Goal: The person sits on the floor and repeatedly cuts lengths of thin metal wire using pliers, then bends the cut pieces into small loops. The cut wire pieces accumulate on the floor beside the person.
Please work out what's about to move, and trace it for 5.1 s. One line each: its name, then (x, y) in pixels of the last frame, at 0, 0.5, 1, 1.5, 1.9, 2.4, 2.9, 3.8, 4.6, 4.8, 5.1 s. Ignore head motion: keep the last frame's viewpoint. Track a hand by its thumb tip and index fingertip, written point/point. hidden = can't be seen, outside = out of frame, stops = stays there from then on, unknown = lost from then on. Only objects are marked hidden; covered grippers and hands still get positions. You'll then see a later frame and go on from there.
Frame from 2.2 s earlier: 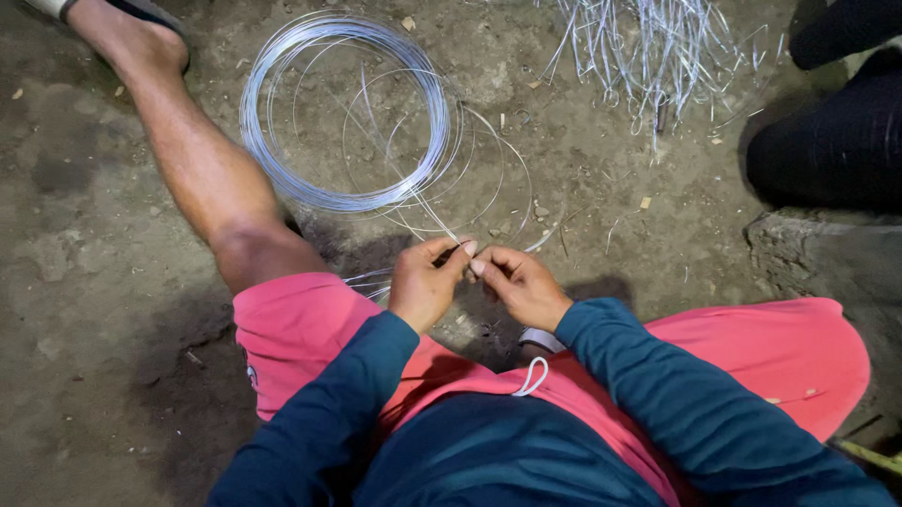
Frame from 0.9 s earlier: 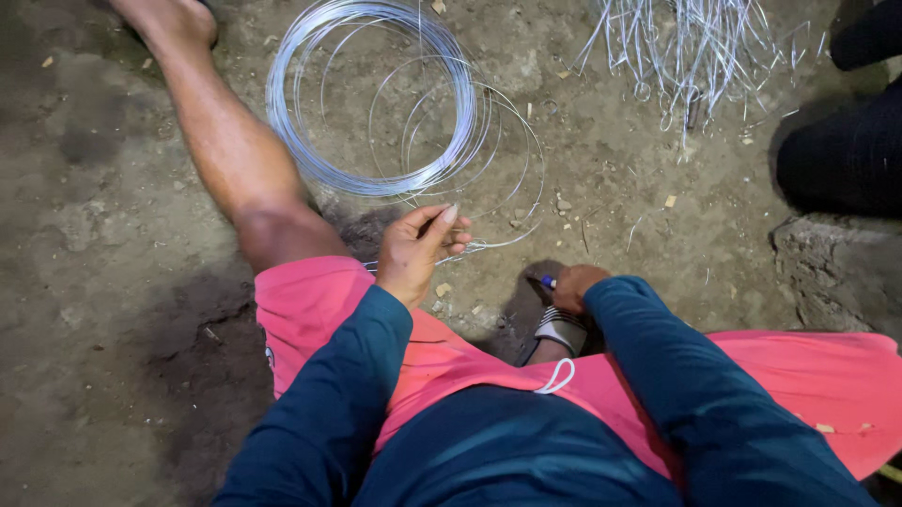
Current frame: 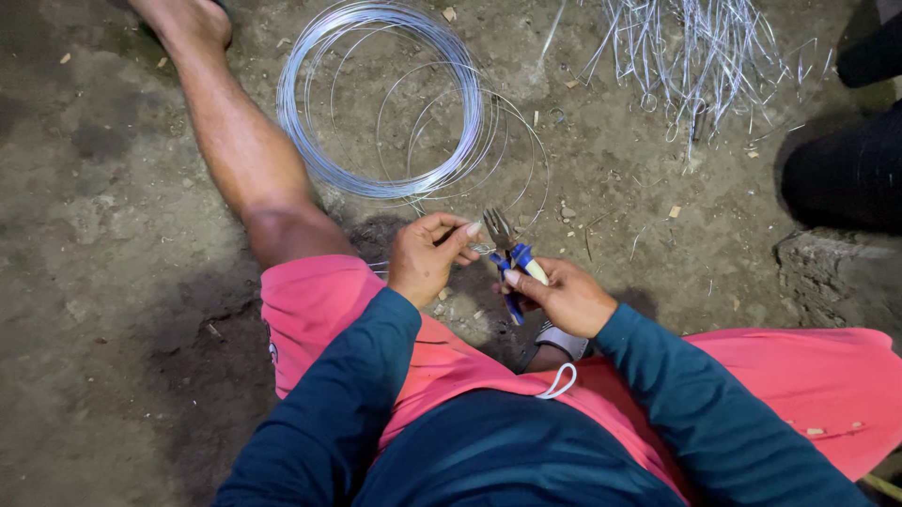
blue and cream handled pliers: (513, 256) (511, 254) (510, 257) (525, 246) (560, 199) (574, 195) (541, 260) (534, 270) stops
bunch of thin wire strands: (479, 244) (483, 246) (486, 245) (494, 205) (545, 174) (603, 156) (561, 167) (555, 151) stops
left hand: (473, 229)/(474, 228) (480, 234)/(480, 232) (483, 238)/(481, 239) (478, 235)/(481, 238) (500, 258)/(507, 264) (505, 252)/(504, 240) (486, 249)/(489, 232) (490, 242)/(487, 235) (491, 234)/(493, 235) stops
right hand: (512, 277)/(503, 287) (510, 276)/(503, 284) (504, 280)/(516, 300) (519, 266)/(517, 275) (526, 230)/(549, 237) (529, 216)/(548, 233) (537, 286)/(529, 269) (527, 297)/(530, 276) (525, 298)/(522, 278) (525, 297)/(528, 287) (526, 297)/(531, 286)

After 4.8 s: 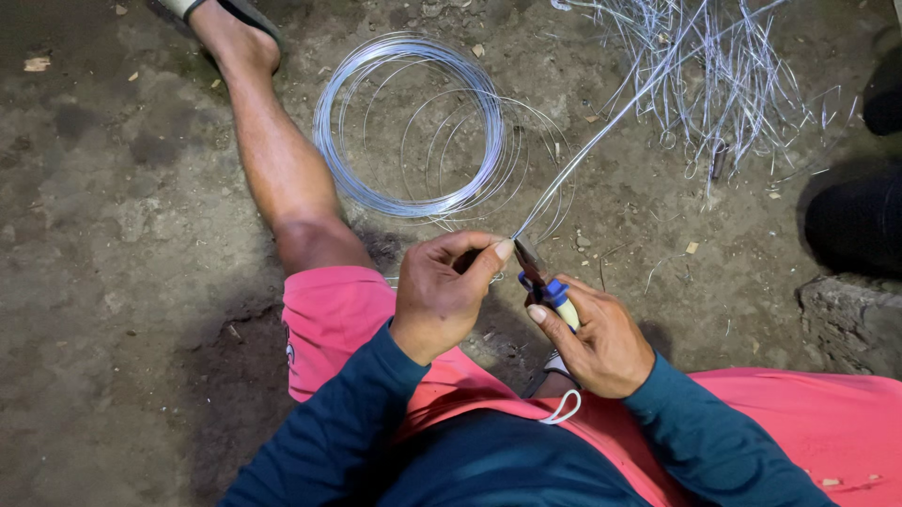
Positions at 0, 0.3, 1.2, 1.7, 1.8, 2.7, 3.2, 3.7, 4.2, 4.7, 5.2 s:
blue and cream handled pliers: (545, 287) (548, 287) (550, 286) (552, 286) (552, 285) (555, 283) (558, 283) (600, 244) (571, 246) (573, 232) (527, 256)
bunch of thin wire strands: (567, 172) (568, 170) (570, 170) (566, 167) (567, 166) (572, 165) (571, 164) (548, 232) (573, 166) (521, 176) (478, 223)
left hand: (505, 249)/(508, 252) (506, 250)/(512, 253) (510, 247)/(512, 247) (508, 247)/(515, 250) (508, 247)/(516, 251) (509, 242)/(518, 255) (510, 242)/(520, 253) (518, 252)/(528, 245) (514, 245)/(523, 238) (516, 251)/(529, 248) (486, 247)/(498, 248)
right hand: (536, 312)/(540, 303) (536, 312)/(542, 302) (540, 309)/(550, 302) (542, 308)/(552, 301) (542, 307)/(553, 301) (541, 304)/(551, 298) (546, 301)/(562, 304) (559, 273)/(579, 291) (523, 273)/(559, 289) (532, 270)/(567, 278) (508, 285)/(529, 281)

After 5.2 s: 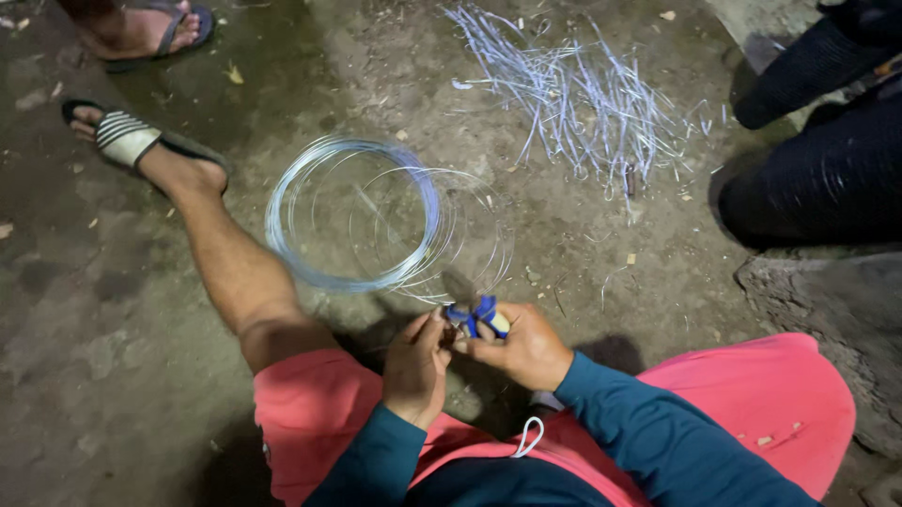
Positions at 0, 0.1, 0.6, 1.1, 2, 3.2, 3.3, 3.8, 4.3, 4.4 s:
blue and cream handled pliers: (472, 315) (471, 313) (478, 304) (471, 331) (541, 253) (483, 311) (481, 312) (482, 313) (496, 326) (501, 334)
bunch of thin wire strands: (423, 296) (425, 290) (396, 288) (354, 303) (477, 300) (436, 276) (438, 276) (440, 278) (446, 300) (455, 306)
left hand: (436, 315)/(448, 314) (433, 315)/(443, 311) (404, 298)/(414, 292) (254, 242)/(262, 229) (472, 315)/(477, 331) (427, 294)/(433, 292) (429, 295)/(433, 289) (431, 297)/(435, 291) (438, 308)/(444, 311) (443, 317)/(447, 324)
right hand: (461, 347)/(479, 337) (464, 347)/(471, 337) (462, 341)/(481, 341) (458, 366)/(467, 366) (498, 288)/(526, 295) (484, 333)/(483, 315) (479, 334)/(483, 318) (480, 333)/(492, 323) (496, 355)/(509, 367) (505, 366)/(516, 380)

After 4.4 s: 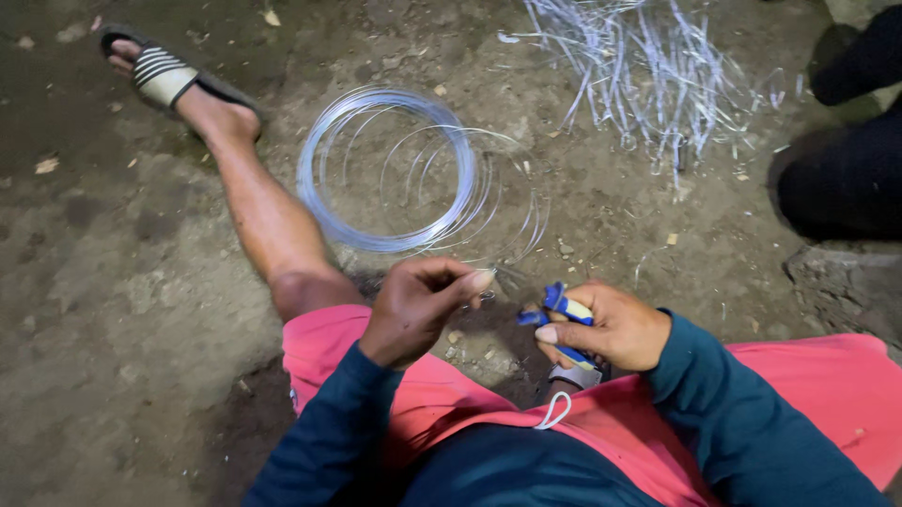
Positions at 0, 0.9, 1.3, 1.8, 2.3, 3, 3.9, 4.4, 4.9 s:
blue and cream handled pliers: (541, 304) (550, 344) (568, 325) (560, 314) (564, 329) stops
bunch of thin wire strands: hidden hidden hidden hidden (545, 261) (592, 282) (581, 243) (579, 219) (565, 235)
left hand: (481, 281)/(484, 288) (556, 33)/(551, 25) (510, 175)/(503, 173) (487, 306)/(494, 297) (496, 292)/(496, 280) (461, 268)/(458, 234) (469, 308)/(468, 304) (467, 295)/(471, 293) (481, 283)/(479, 285)
right hand: (541, 336)/(550, 353) (559, 380)/(564, 373) (565, 356)/(576, 359) (570, 349)/(572, 341) (570, 254)/(561, 260) (715, 158)/(702, 163) (708, 147)/(688, 173) (682, 158)/(669, 169) (695, 163)/(689, 173)

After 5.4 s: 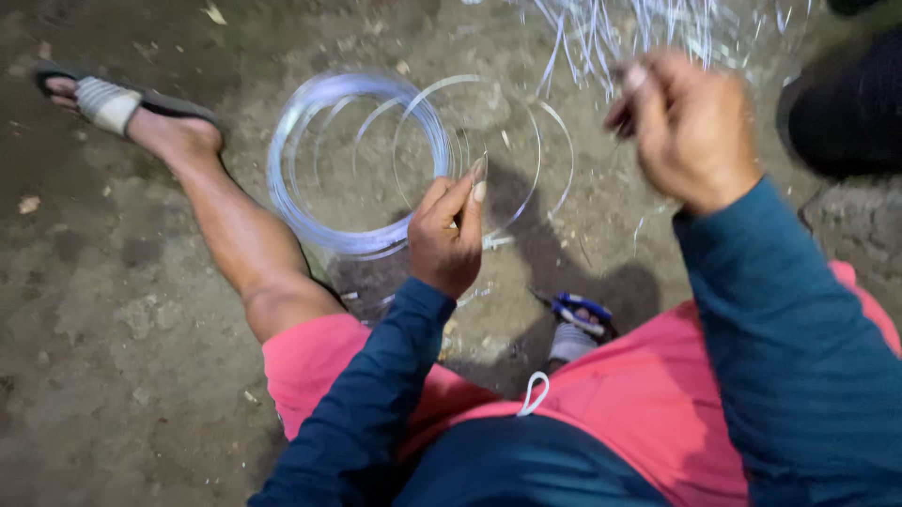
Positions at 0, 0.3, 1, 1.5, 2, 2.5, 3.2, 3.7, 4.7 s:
bunch of thin wire strands: (488, 158) (485, 128) (502, 160) (524, 156) (519, 153) (520, 166) (523, 171) (520, 170) (515, 161)
left hand: (477, 191)/(477, 167) (471, 143)/(474, 127) (497, 175)/(515, 153) (517, 181)/(523, 168) (502, 175)/(499, 159) (506, 186)/(512, 183) (505, 191)/(515, 187) (502, 190)/(514, 187) (492, 181)/(504, 181)
right hand: (632, 73)/(618, 88) (531, 173)/(534, 184) (514, 164)/(506, 177) (540, 136)/(538, 146) (538, 137)/(538, 154) (571, 125)/(544, 133) (563, 128)/(549, 139) (552, 144)/(544, 151) (543, 157)/(533, 152)

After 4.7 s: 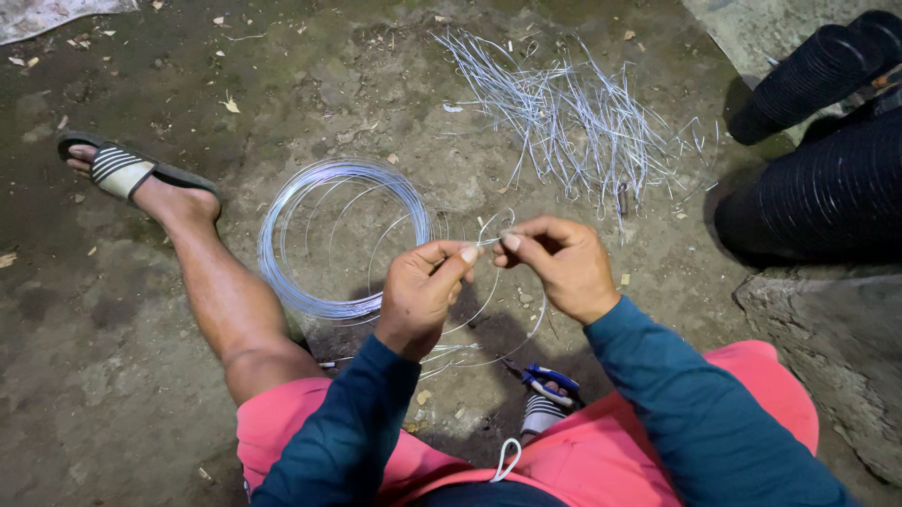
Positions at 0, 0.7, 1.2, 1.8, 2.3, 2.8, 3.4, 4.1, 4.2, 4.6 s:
bunch of thin wire strands: (488, 242) (494, 275) (508, 282) (489, 263) (508, 290) (486, 272) (488, 269) (522, 311) (520, 302) (481, 268)
left hand: (468, 257)/(478, 258) (482, 290)/(486, 282) (490, 307)/(501, 289) (474, 268)/(476, 257) (493, 308)/(501, 296) (475, 280)/(477, 268) (477, 274)/(481, 267) (508, 321)/(512, 312) (507, 313)/(510, 302) (469, 274)/(472, 262)
right hand: (511, 240)/(503, 236) (505, 265)/(508, 258) (518, 265)/(516, 272) (513, 282)/(504, 270) (518, 279)/(521, 283) (504, 284)/(496, 287) (499, 285)/(509, 284) (531, 300)/(530, 308) (524, 288)/(518, 299) (495, 284)/(492, 287)

